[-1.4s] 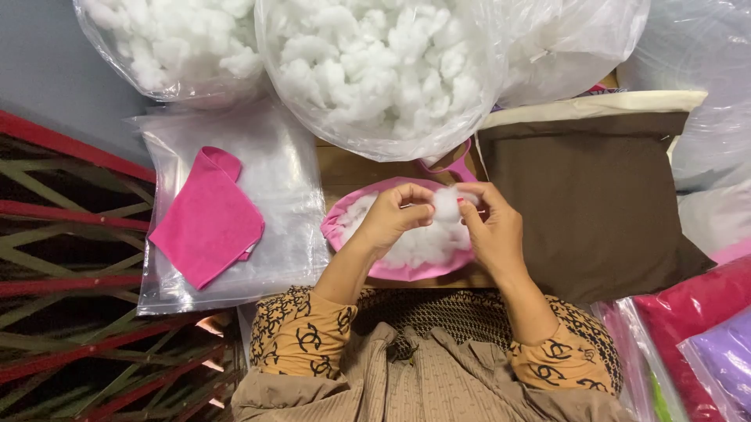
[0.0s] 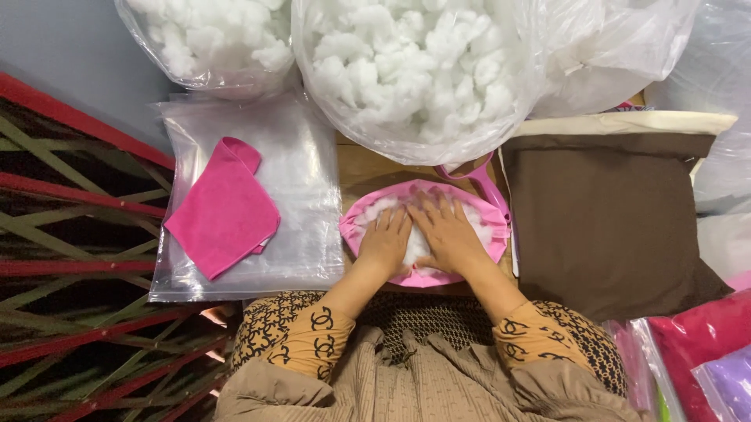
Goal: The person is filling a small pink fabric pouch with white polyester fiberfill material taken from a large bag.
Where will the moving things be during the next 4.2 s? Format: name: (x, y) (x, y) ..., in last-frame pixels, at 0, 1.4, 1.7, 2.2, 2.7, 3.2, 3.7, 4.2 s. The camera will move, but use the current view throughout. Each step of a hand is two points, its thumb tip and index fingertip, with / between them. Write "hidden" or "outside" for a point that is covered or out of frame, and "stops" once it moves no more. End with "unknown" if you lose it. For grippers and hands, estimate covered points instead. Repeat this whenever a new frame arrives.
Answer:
handful of white fiberfill: hidden hidden (426, 76) (432, 158) (420, 179) (424, 180) (399, 191) (432, 196)
left hand: (407, 274)/(409, 218) (404, 103)/(415, 59) (394, 68)/(394, 55) (407, 166)/(397, 156) (412, 189)/(397, 174) (403, 199)/(397, 179) (407, 185)/(402, 180) (426, 212)/(416, 185)
right hand: (415, 266)/(407, 206) (425, 120)/(432, 36) (457, 84)/(452, 64) (446, 188)/(450, 159) (406, 241)/(393, 224) (444, 186)/(438, 180) (400, 228)/(402, 223) (453, 194)/(451, 162)

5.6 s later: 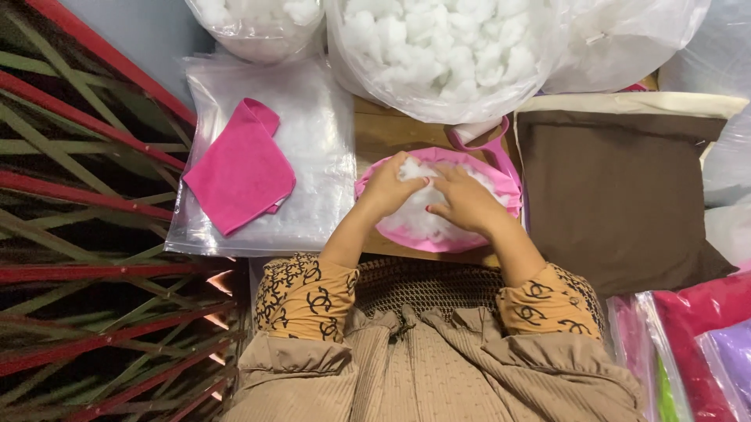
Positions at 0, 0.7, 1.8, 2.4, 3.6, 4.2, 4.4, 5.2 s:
handful of white fiberfill: (419, 176) (443, 166) (429, 168) (426, 170) (432, 188) (433, 169) (430, 165) (452, 165)
left hand: (425, 186)/(419, 169) (438, 177)/(437, 158) (428, 184)/(427, 165) (431, 169)/(432, 162) (423, 200)/(429, 188) (449, 166)/(446, 161) (439, 171)/(437, 149) (431, 174)/(433, 156)
right hand: (428, 210)/(430, 185) (460, 180)/(454, 153) (472, 174)/(466, 148) (473, 170)/(466, 154) (443, 203)/(440, 178) (448, 196)/(451, 140) (445, 187)/(443, 160) (483, 163)/(482, 154)

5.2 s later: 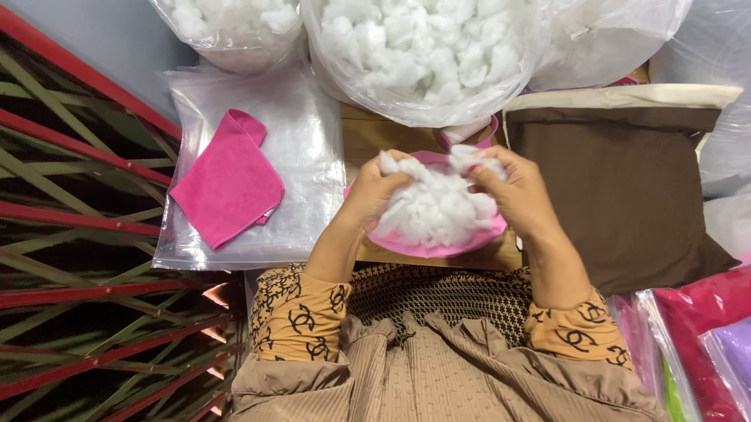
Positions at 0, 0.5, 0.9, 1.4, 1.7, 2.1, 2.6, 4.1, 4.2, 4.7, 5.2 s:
handful of white fiberfill: (437, 171) (415, 180) (425, 184) (413, 180) (421, 175) (434, 175) (433, 179) hidden hidden hidden hidden
left hand: (417, 181)/(418, 163) (412, 185)/(411, 165) (428, 201)/(425, 172) (404, 156)/(404, 155) (414, 167)/(413, 156) (410, 184)/(412, 168) (387, 175)/(395, 163) (415, 233)/(412, 193) (414, 233)/(412, 194) (354, 198)/(353, 195) (372, 177)/(366, 169)
right hand: (468, 168)/(466, 159) (438, 215)/(432, 180) (433, 194)/(424, 166) (456, 191)/(443, 157) (442, 190)/(437, 181) (459, 178)/(461, 169) (467, 182)/(460, 162) (424, 227)/(417, 194) (428, 226)/(419, 192) (382, 228)/(377, 206) (421, 222)/(407, 212)

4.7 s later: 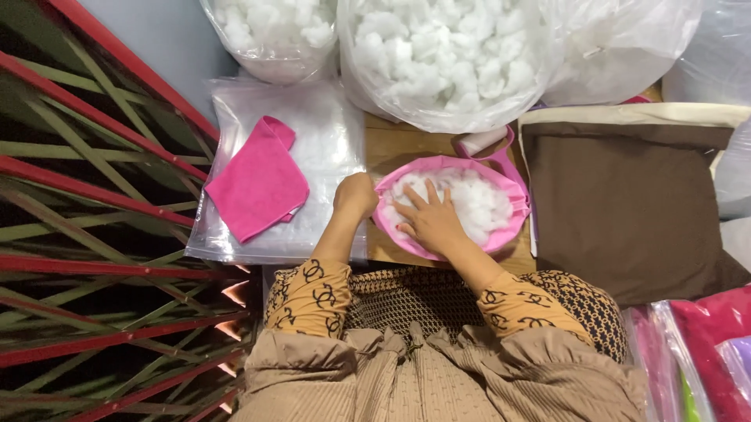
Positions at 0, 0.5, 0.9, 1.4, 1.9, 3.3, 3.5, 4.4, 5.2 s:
light pink fabric pouch: (451, 207) (449, 206) (440, 207) (445, 211) (447, 207) (457, 190) (461, 188) (459, 188) (457, 183)
left hand: (372, 198)/(371, 196) (392, 175)/(386, 168) (496, 229)/(507, 199) (477, 223)/(480, 210) (391, 206)/(386, 205) (385, 181)/(384, 179) (389, 167)/(392, 167) (376, 162)/(370, 155) (369, 180)/(363, 176)
right hand: (399, 226)/(394, 205) (436, 220)/(423, 209) (510, 200)/(515, 193) (527, 197)/(528, 198) (503, 194)/(504, 195) (526, 182)/(528, 166) (540, 157)/(522, 153) (539, 166)/(539, 160) (525, 175)/(532, 154)

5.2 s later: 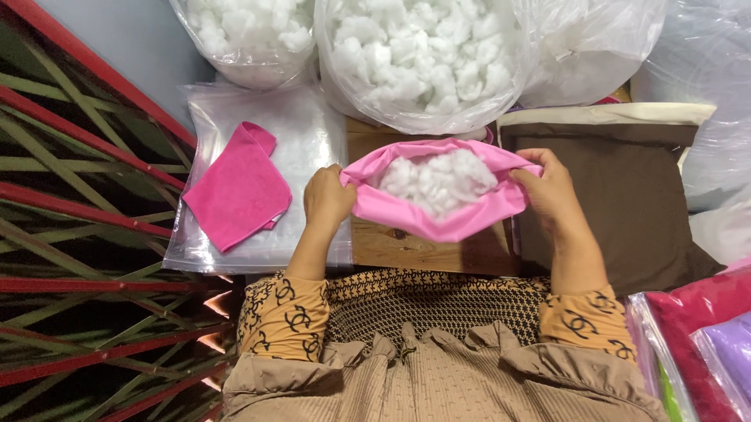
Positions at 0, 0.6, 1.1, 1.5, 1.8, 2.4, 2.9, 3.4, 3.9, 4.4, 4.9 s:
light pink fabric pouch: (439, 189) (434, 191) (438, 197) (434, 202) (428, 199) (431, 200) (429, 198) (426, 205) (437, 197) (437, 194) (428, 200)
left hand: (352, 188)/(346, 184) (342, 174)/(347, 174) (357, 176)/(367, 167) (353, 197)/(371, 196) (341, 200)/(347, 174) (359, 221)/(372, 171) (365, 191)/(378, 162) (365, 218)/(380, 181) (352, 210)/(365, 170) (351, 205)/(354, 160) (340, 209)/(348, 166)
right hand: (504, 179)/(510, 159) (510, 175)/(511, 167) (507, 184)/(509, 172) (501, 189)/(506, 183) (505, 205)/(496, 180) (497, 209)/(493, 178) (493, 177)/(484, 161) (491, 209)/(476, 177) (523, 195)/(509, 165) (529, 195)/(516, 165) (514, 197)/(506, 169)

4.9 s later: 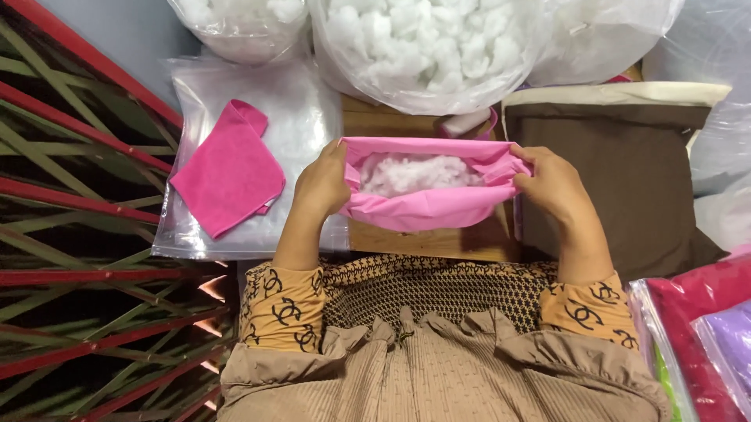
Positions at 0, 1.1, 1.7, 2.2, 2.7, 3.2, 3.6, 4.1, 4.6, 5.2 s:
left hand: (338, 193)/(345, 147) (330, 179)/(339, 148) (340, 183)/(349, 141) (400, 183)/(392, 164) (394, 184)/(394, 184) (419, 186)/(412, 158) (429, 133)/(427, 78) (398, 76)/(404, 27) (406, 66)/(407, 48) (428, 36)/outside
right hand: (519, 180)/(511, 151) (513, 164)/(501, 152) (515, 179)/(511, 142) (491, 183)/(503, 146) (452, 195)/(455, 163) (420, 184)/(424, 155) (439, 131)/(443, 91) (418, 79)/(439, 41) (436, 45)/(442, 28) (481, 14)/outside

